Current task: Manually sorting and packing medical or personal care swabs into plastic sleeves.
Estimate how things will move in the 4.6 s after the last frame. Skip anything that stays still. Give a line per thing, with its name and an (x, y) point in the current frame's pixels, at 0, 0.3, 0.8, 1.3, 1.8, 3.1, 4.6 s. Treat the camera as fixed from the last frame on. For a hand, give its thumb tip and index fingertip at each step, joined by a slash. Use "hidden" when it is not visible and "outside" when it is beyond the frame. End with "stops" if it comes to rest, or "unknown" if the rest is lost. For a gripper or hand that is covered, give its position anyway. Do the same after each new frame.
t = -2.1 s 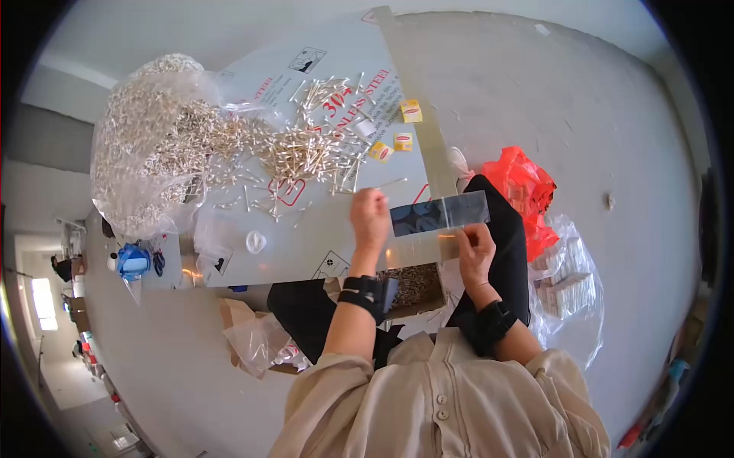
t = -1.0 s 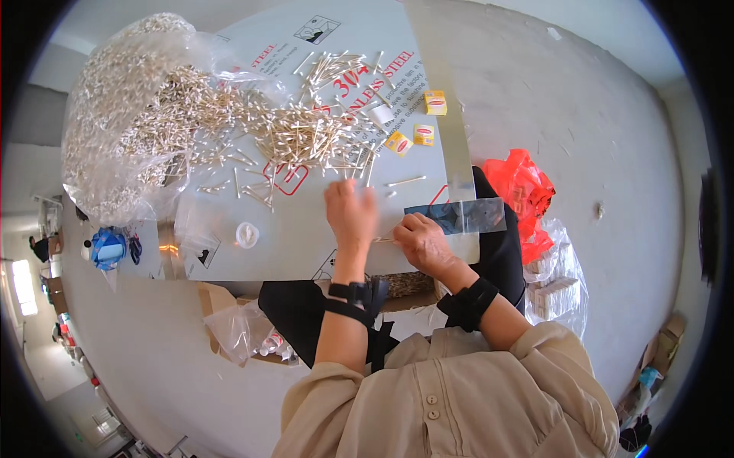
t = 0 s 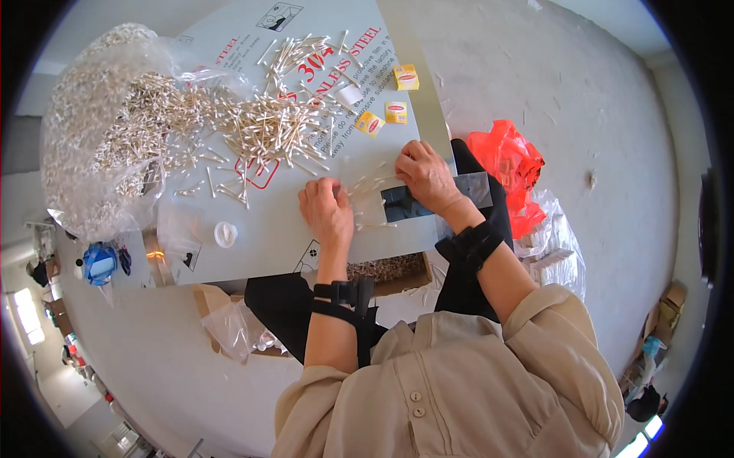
bunch of cotton swabs: (365, 189) (360, 182) (359, 190) (364, 193) (372, 186) (382, 199) (390, 196)
left hand: (342, 192)/(336, 186) (332, 191)/(330, 187) (341, 204)/(327, 182) (369, 217)/(341, 190) unknown
right hand: (403, 175)/(402, 169) (411, 168)/(414, 166) (380, 176)/(378, 170) (386, 182)/(385, 178) (404, 156)/(402, 150) (414, 195)/(415, 187) (392, 177)/(393, 178)

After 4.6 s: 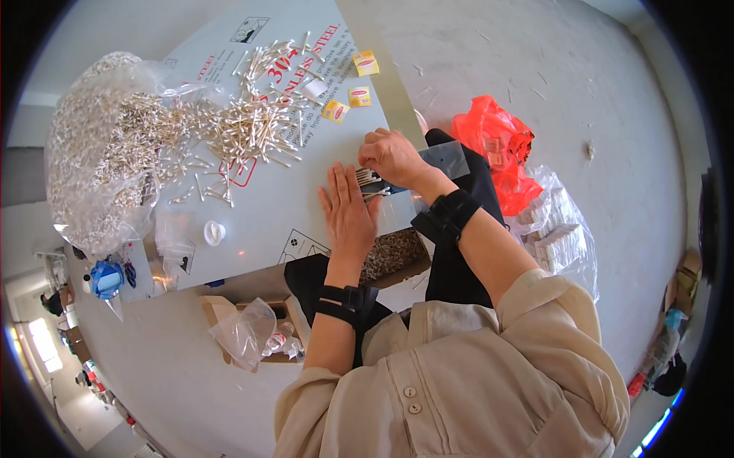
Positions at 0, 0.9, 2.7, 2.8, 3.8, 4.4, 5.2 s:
left hand: (377, 198)/(349, 166) (323, 177)/(311, 160) (363, 192)/(350, 164) (359, 190)/(344, 162) (359, 181)/(360, 181) (352, 162)/(351, 160) (358, 184)/(355, 184)
right hand: (367, 161)/(368, 163) (391, 159)/(392, 157) (387, 182)/(389, 179) (387, 179)/(387, 174) (388, 194)/(389, 193) stops

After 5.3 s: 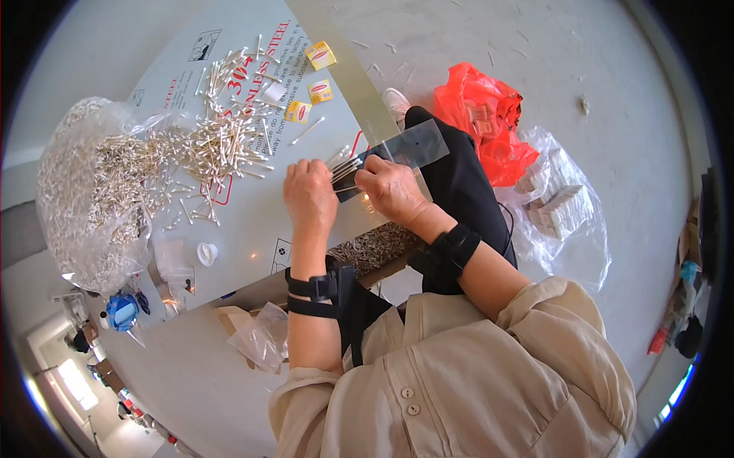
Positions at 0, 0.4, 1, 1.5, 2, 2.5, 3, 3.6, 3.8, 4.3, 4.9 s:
left hand: (326, 173)/(325, 175) (331, 164)/(329, 164) (323, 165)/(318, 154) (302, 178)/(288, 161) (355, 189)/(330, 160) (251, 166)/(248, 152) (315, 162)/(312, 152) (308, 158)/(301, 156) (321, 161)/(315, 158) (310, 152)/(312, 149) (323, 161)/(320, 155)
right hand: (366, 183)/(368, 184) (367, 186)/(369, 185) (365, 176)/(365, 169) (365, 144)/(356, 127) (363, 148)/(354, 133) (363, 153)/(359, 144) stops

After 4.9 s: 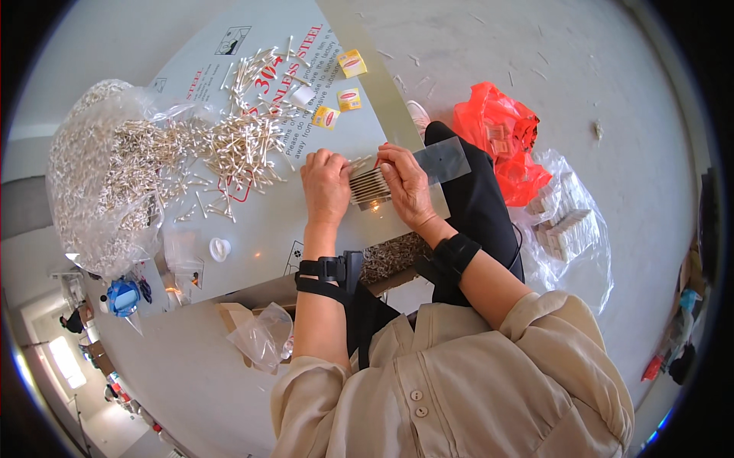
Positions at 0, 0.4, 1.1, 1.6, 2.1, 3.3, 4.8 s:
left hand: (346, 168)/(344, 162) (320, 159)/(322, 144) (319, 173)/(322, 153) (317, 168)/(316, 146) (354, 176)/(353, 174) (350, 169)/(349, 167) (391, 205)/(367, 169)
right hand: (384, 164)/(383, 155) (382, 153)/(376, 136) (390, 147)/(380, 133) (383, 145)/(376, 128) (398, 151)/(390, 145) (394, 150)/(388, 146) (396, 151)/(382, 140)

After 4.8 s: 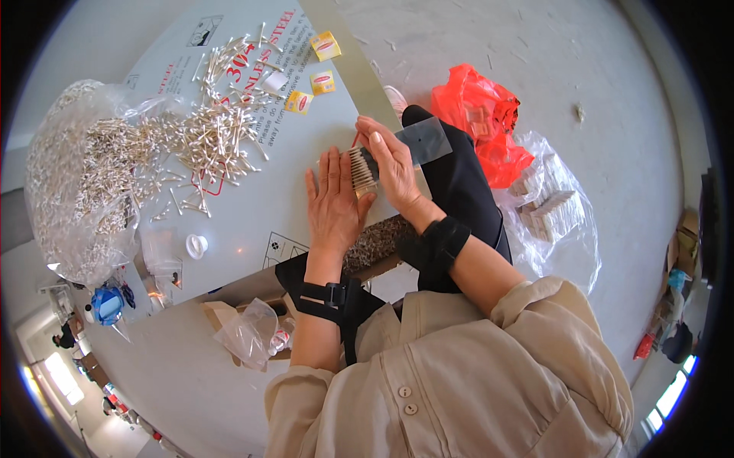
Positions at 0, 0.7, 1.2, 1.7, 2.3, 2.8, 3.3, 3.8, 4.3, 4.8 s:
left hand: (369, 190)/(342, 154) (296, 170)/(290, 146) (372, 196)/(338, 157) stops
right hand: (372, 133)/(357, 123) (365, 133)/(356, 120) (380, 169)/(378, 167) (378, 169)/(377, 168) (376, 166)/(377, 164) (379, 169)/(380, 171) (379, 174)/(380, 173) (374, 164)/(371, 156) (370, 157)/(368, 154) (371, 156)/(364, 148)

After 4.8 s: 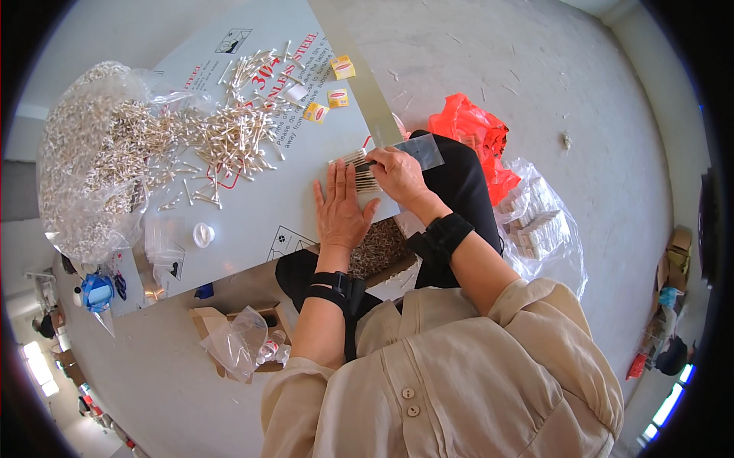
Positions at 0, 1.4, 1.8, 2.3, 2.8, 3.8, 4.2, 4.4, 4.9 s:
single cotton swab: (350, 157) (339, 138) stops
right hand: (375, 166)/(370, 160) (382, 196)/(360, 154) (376, 189)/(360, 160) (395, 181)/(384, 166) (384, 181)/(387, 178) (383, 181)/(389, 178) (389, 186)/(392, 179) (383, 186)/(388, 177) (379, 165)/(376, 145)

